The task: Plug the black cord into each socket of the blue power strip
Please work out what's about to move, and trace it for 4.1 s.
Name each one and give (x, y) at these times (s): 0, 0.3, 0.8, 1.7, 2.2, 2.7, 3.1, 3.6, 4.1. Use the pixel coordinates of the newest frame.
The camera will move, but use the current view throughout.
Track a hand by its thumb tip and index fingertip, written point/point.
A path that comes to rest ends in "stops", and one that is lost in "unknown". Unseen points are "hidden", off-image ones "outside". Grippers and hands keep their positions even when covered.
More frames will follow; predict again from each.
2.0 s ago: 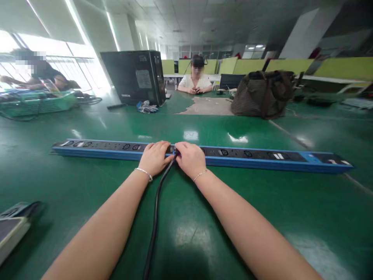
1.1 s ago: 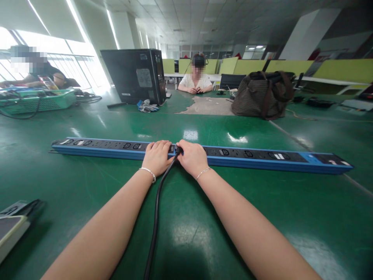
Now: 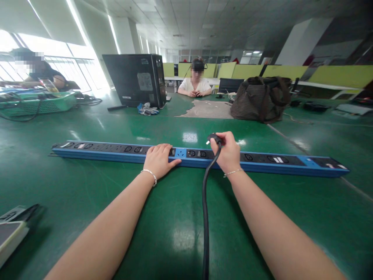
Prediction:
black power plug with cord: (215, 140) (221, 150) (218, 152) (217, 155) (216, 155) (216, 154) (216, 153) (230, 145) (268, 151)
right hand: (212, 141)/(215, 136) (219, 152)/(218, 145) (216, 153)/(214, 146) (215, 154)/(211, 150) (214, 156)/(211, 150) (213, 154)/(213, 148) (213, 153)/(212, 149) (226, 144)/(226, 139) (271, 148)/(266, 145)

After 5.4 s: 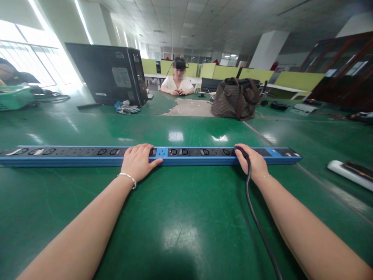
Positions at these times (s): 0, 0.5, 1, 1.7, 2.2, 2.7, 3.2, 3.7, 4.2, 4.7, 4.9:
black power plug with cord: (240, 150) (240, 150) (241, 150) (241, 151) (251, 146) (276, 147) (270, 148) (267, 148) stops
right hand: (236, 151)/(234, 146) (237, 151)/(236, 144) (238, 151)/(240, 152) (238, 151)/(239, 154) (254, 145)/(251, 146) (277, 147)/(280, 144) (270, 149)/(272, 145) (270, 149)/(272, 145) (268, 152)/(269, 147) stops

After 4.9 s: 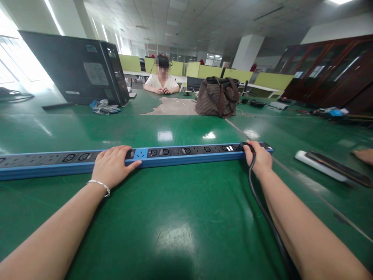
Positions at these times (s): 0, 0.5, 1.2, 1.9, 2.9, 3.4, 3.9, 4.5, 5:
black power plug with cord: (245, 145) (246, 146) (267, 138) (253, 144) (253, 145) (252, 145) (269, 140) (248, 143) (246, 145)
right hand: (245, 147)/(247, 143) (245, 147)/(249, 142) (271, 139)/(267, 139) (255, 145)/(256, 141) (254, 147)/(255, 142) (254, 147)/(256, 144) (272, 141)/(270, 141) (251, 143)/(250, 143) (246, 146)/(246, 141)

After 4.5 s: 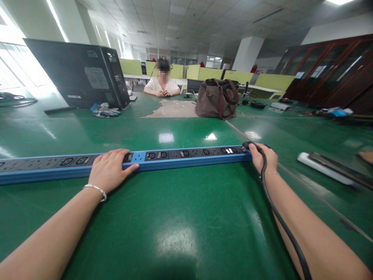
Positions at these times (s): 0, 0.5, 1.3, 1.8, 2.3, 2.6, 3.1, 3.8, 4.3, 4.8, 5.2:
black power plug with cord: (248, 145) (246, 147) (245, 147) (245, 147) (236, 146) (229, 146) (219, 147) (218, 149) (217, 150) (218, 150) (231, 141)

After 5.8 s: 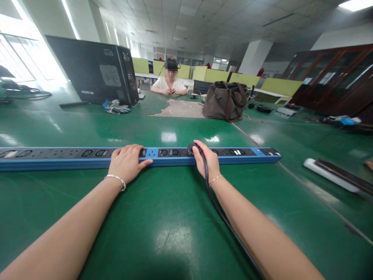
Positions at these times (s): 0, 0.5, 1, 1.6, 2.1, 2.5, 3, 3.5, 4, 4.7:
black power plug with cord: (194, 148) (188, 148) (188, 148) (186, 148) (187, 150) (185, 151) (188, 152) (188, 152) (188, 150) (169, 145)
right hand: (195, 148)/(193, 142) (188, 148)/(188, 142) (188, 149)/(189, 143) (186, 150)/(187, 145) (185, 152)/(185, 146) (185, 154)/(184, 146) (185, 154)/(185, 146) (186, 153)/(185, 147) (188, 150)/(187, 144) (168, 149)/(168, 141)

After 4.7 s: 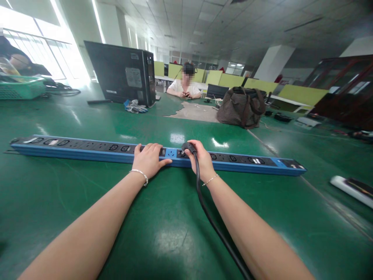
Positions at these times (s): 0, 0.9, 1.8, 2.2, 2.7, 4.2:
black power plug with cord: (188, 147) (172, 153) (171, 154) (170, 153) (170, 154) (131, 143)
left hand: (171, 159)/(164, 148) (168, 158)/(163, 148) (171, 155)/(176, 148) (169, 153)/(175, 147) (171, 154)/(175, 147) (136, 146)/(134, 139)
right hand: (187, 150)/(187, 143) (172, 154)/(171, 148) (191, 165)/(190, 154) stops

